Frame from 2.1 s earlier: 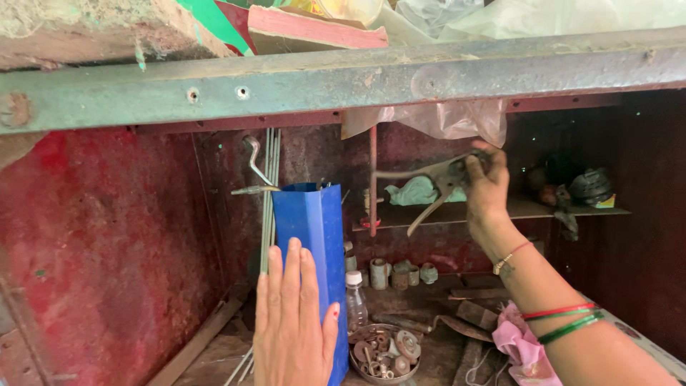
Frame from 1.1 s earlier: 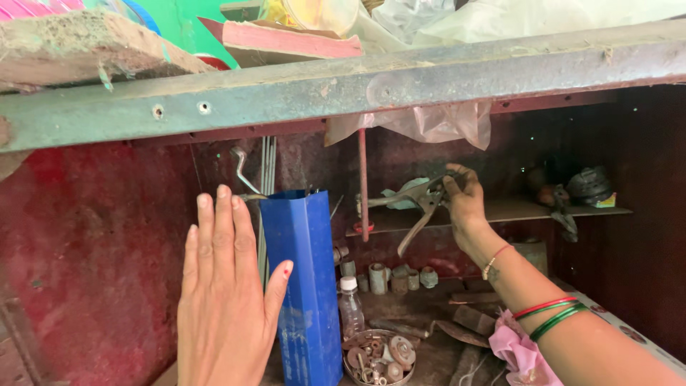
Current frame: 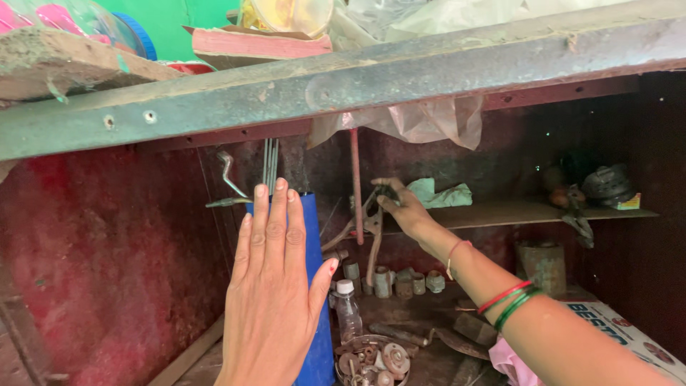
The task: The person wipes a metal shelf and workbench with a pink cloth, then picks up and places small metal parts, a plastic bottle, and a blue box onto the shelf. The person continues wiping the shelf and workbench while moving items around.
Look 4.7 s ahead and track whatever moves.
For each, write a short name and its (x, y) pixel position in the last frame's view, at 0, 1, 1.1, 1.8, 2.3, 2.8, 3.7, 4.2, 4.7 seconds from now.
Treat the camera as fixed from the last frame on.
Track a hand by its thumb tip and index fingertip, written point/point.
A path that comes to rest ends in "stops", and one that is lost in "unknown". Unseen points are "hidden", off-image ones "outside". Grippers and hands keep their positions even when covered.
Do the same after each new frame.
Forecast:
rusty metal spring clamp: (372, 219) (378, 229) (380, 217) (371, 200) (366, 211) (354, 213) stops
left hand: (333, 258)/(288, 193) (377, 272)/(335, 202) (365, 272)/(324, 201) (354, 274)/(312, 204) (365, 271)/(327, 203) (388, 264)/(348, 197) (448, 310)/(420, 262) (446, 322)/(414, 276) (439, 321)/(406, 278)
right hand: (380, 200)/(375, 184) (394, 226)/(397, 200) (395, 208)/(400, 184) (373, 177)/(378, 163) (366, 196)/(358, 181) (379, 196)/(376, 167) (472, 319)/(474, 287) (454, 315)/(469, 305) (456, 317)/(480, 311)

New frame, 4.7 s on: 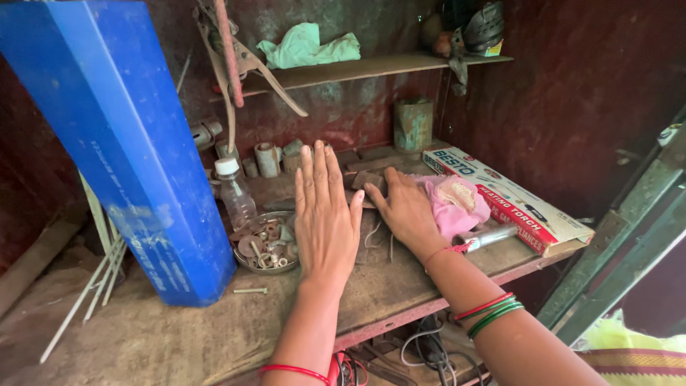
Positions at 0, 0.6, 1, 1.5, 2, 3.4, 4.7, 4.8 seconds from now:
pink cloth: (454, 204) (454, 204) (454, 204) (431, 151) (370, 162) (387, 175) (384, 190) (386, 194)
left hand: (363, 188)/(325, 146) (377, 200)/(346, 153) (376, 198)/(345, 153) (367, 195)/(332, 155) (366, 192)/(329, 153) (367, 184)/(335, 142) stops
right hand: (369, 186)/(389, 177) (374, 189)/(387, 177) (425, 218)/(431, 183) (439, 157)/(435, 135) (357, 188)/(381, 164) (389, 184)/(400, 169) (381, 199)/(391, 180) (393, 206)/(388, 187)

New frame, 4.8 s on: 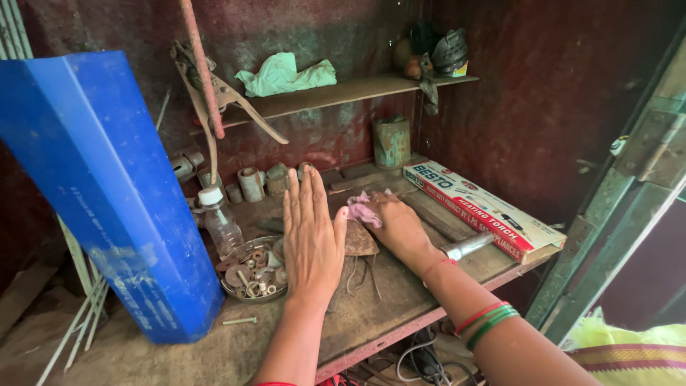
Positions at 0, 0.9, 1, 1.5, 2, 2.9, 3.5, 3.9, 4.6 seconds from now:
pink cloth: (363, 210) (444, 211) stops
dark metal block: (338, 204) (338, 204) (338, 204) (338, 204) (352, 211) (383, 75) (286, 94) (285, 97) (271, 104)
left hand: (344, 207)/(311, 168) (337, 206)/(300, 167) (335, 205)/(297, 166) (330, 200)/(288, 163) (322, 192)/(283, 149) (249, 132)/(162, 7) (228, 133)/(138, 14) (199, 113)/outside (231, 99)/(166, 7)
right hand: (372, 221)/(366, 202) (356, 209)/(362, 175) (346, 213)/(353, 181) (358, 224)/(366, 189) (361, 225)/(358, 188) (345, 139)/(363, 77) (270, 114)/(287, 72) (301, 110)/(294, 77) (267, 108)/(262, 76)

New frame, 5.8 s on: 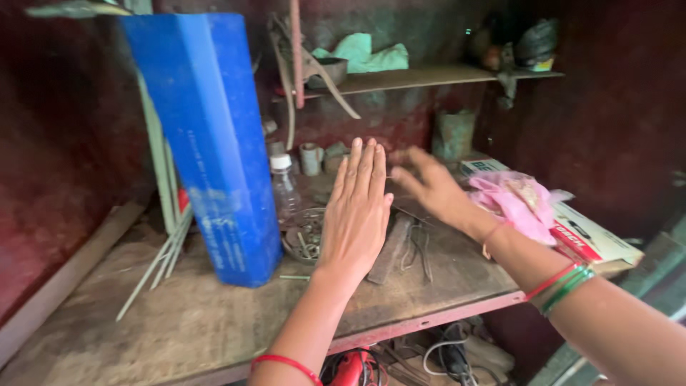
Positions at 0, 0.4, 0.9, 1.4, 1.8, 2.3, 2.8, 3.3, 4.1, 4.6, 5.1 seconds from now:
pink cloth: (514, 202) (514, 202) (514, 202) (514, 202) (514, 202) (514, 202) (514, 202) (514, 202) (514, 202) (514, 202) (494, 203)
bent thin wire: (418, 252) (418, 252) (418, 252) (452, 249) (457, 253) (458, 245) (457, 255) (443, 281) hidden hidden hidden
left hand: (388, 196)/(376, 146) (389, 209)/(378, 164) (390, 215)/(375, 171) (390, 217)/(377, 173) (390, 216)/(377, 172) (403, 218)/(386, 170) (405, 212)/(386, 164) (397, 209)/(384, 161) (379, 192)/(357, 150) (410, 207)/(397, 158) (406, 212)/(392, 164)
right hand: (390, 175)/(392, 155) (416, 205)/(421, 197) (420, 206)/(430, 202) (436, 231)/(431, 212) (440, 220)/(429, 213) (441, 204)/(433, 193) (444, 219)/(440, 219) (417, 241)/(423, 250) (431, 214)/(432, 224) (454, 202)/(453, 189) (484, 232)/(498, 190)

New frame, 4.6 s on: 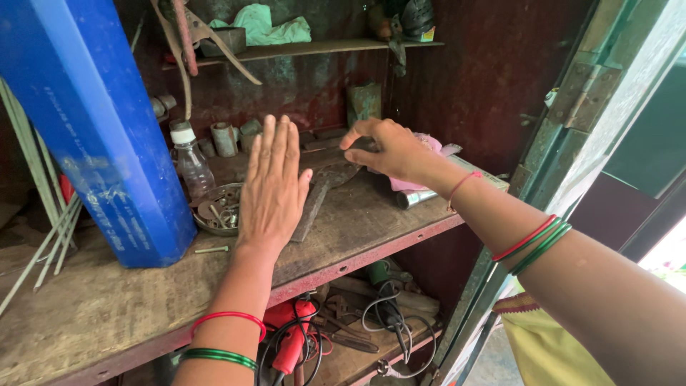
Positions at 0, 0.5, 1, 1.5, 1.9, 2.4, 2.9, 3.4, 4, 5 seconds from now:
pink cloth: (418, 163) (396, 163) (354, 137) (324, 191) (322, 194) (346, 167) (316, 184) (318, 201) (317, 200) (327, 202)
left hand: (311, 169)/(290, 122) (308, 175)/(286, 128) (297, 173)/(271, 128) (297, 178)/(268, 128) (294, 175)/(269, 129) (293, 174)/(266, 129) (295, 173)/(271, 130) (293, 173)/(267, 131) (293, 170)/(259, 128) (295, 176)/(262, 133)
right hand: (352, 161)/(351, 151) (391, 191)/(400, 152) (372, 123)/(378, 111) (336, 167)/(334, 188) (343, 170)/(335, 180) (361, 172)/(363, 151) (320, 193)/(324, 174) (312, 208)/(314, 189) (314, 202)/(310, 201) (318, 204)/(311, 198)

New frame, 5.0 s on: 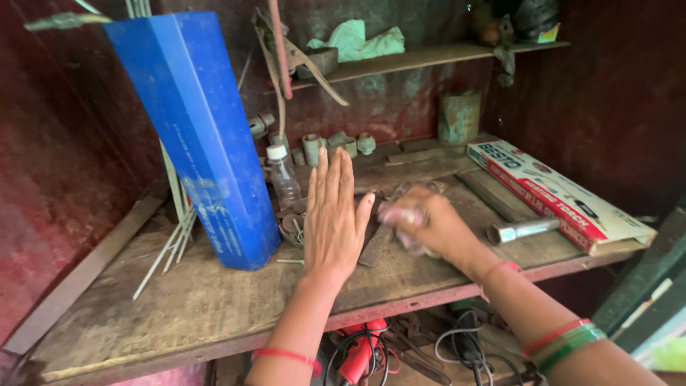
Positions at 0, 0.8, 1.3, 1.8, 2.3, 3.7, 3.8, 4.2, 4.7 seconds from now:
pink cloth: (403, 221) (400, 251) (410, 218) (403, 213) (386, 240) (398, 184) (399, 201) (479, 169) (432, 197)
flat rusty metal bar: (375, 243) (375, 243) (375, 243) (375, 243) (375, 243) (378, 211) (383, 213) (394, 189) (413, 137)
left hand: (371, 194)/(342, 150) (374, 201)/(340, 159) (376, 205)/(344, 162) (367, 203)/(333, 161) (362, 204)/(328, 161) (371, 213)/(364, 206) (383, 210)/(377, 205) (369, 204)/(366, 202) (386, 157)/(373, 134)
right hand: (393, 221)/(387, 214) (391, 259)/(378, 247) (401, 221)/(399, 214) (393, 208)/(400, 196) (378, 242)/(371, 236) (414, 200)/(409, 174) (400, 203)/(402, 194) (507, 118)/(486, 135) (410, 145)/(404, 136)

